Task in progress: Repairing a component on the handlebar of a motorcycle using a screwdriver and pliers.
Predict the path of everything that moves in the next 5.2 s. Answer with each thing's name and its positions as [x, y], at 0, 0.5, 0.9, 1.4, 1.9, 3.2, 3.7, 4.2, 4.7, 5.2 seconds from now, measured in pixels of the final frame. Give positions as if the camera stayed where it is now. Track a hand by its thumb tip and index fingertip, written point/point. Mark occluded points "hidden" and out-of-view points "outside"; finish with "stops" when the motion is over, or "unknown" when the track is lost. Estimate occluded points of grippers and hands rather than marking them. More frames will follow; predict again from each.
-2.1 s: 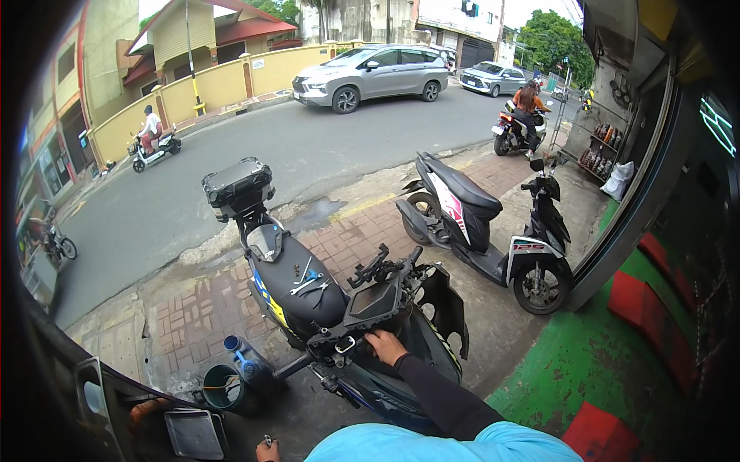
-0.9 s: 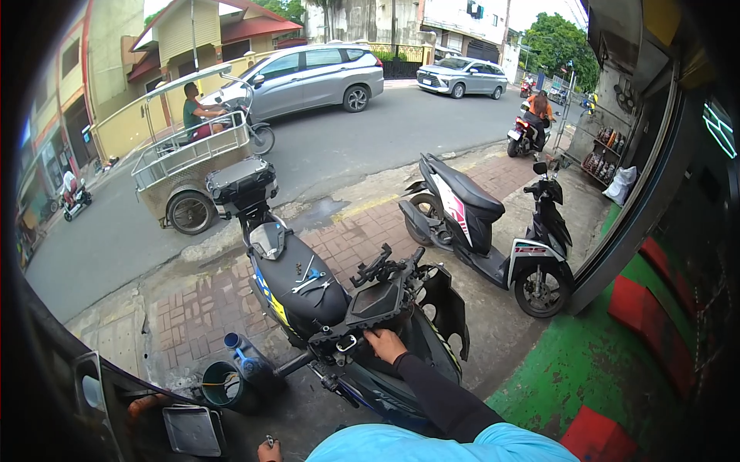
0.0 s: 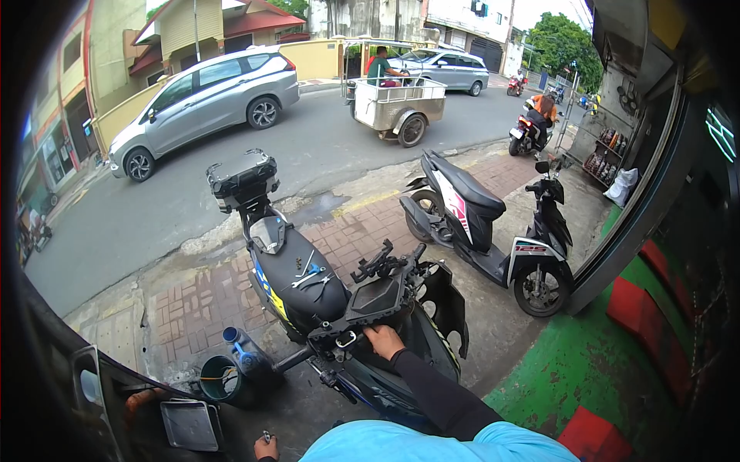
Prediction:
L-shaped metal socket wrench: [266, 437] [267, 437] [269, 440] [279, 436] [288, 433] [364, 375] [401, 341] [391, 334] stops
left hand: [272, 435]/[270, 437] [274, 438]/[271, 438] [276, 441]/[274, 442] [286, 436]/[283, 436] [296, 433]/[292, 432] [381, 375]/[379, 366] [374, 346]/[375, 338] [366, 336]/[379, 336] stops
right hand: [366, 329]/[371, 340] [366, 329]/[369, 341] [368, 329]/[370, 340] [370, 330]/[372, 343] [365, 327]/[368, 341] [375, 398]/[367, 378] [409, 349]/[407, 353] [397, 342]/[394, 349] stops

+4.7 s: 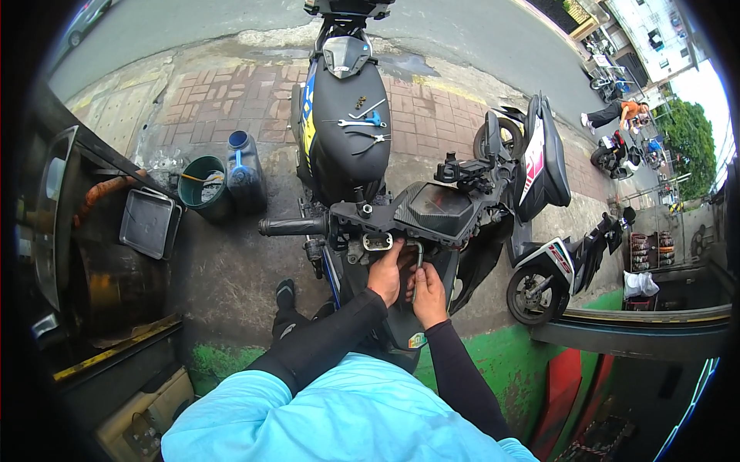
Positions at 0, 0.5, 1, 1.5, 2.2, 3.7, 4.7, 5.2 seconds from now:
right hand: [418, 268]/[411, 270] [418, 268]/[412, 269] [420, 270]/[417, 271] [428, 263]/[425, 273] [416, 265]/[415, 262] [415, 251]/[405, 273] stops

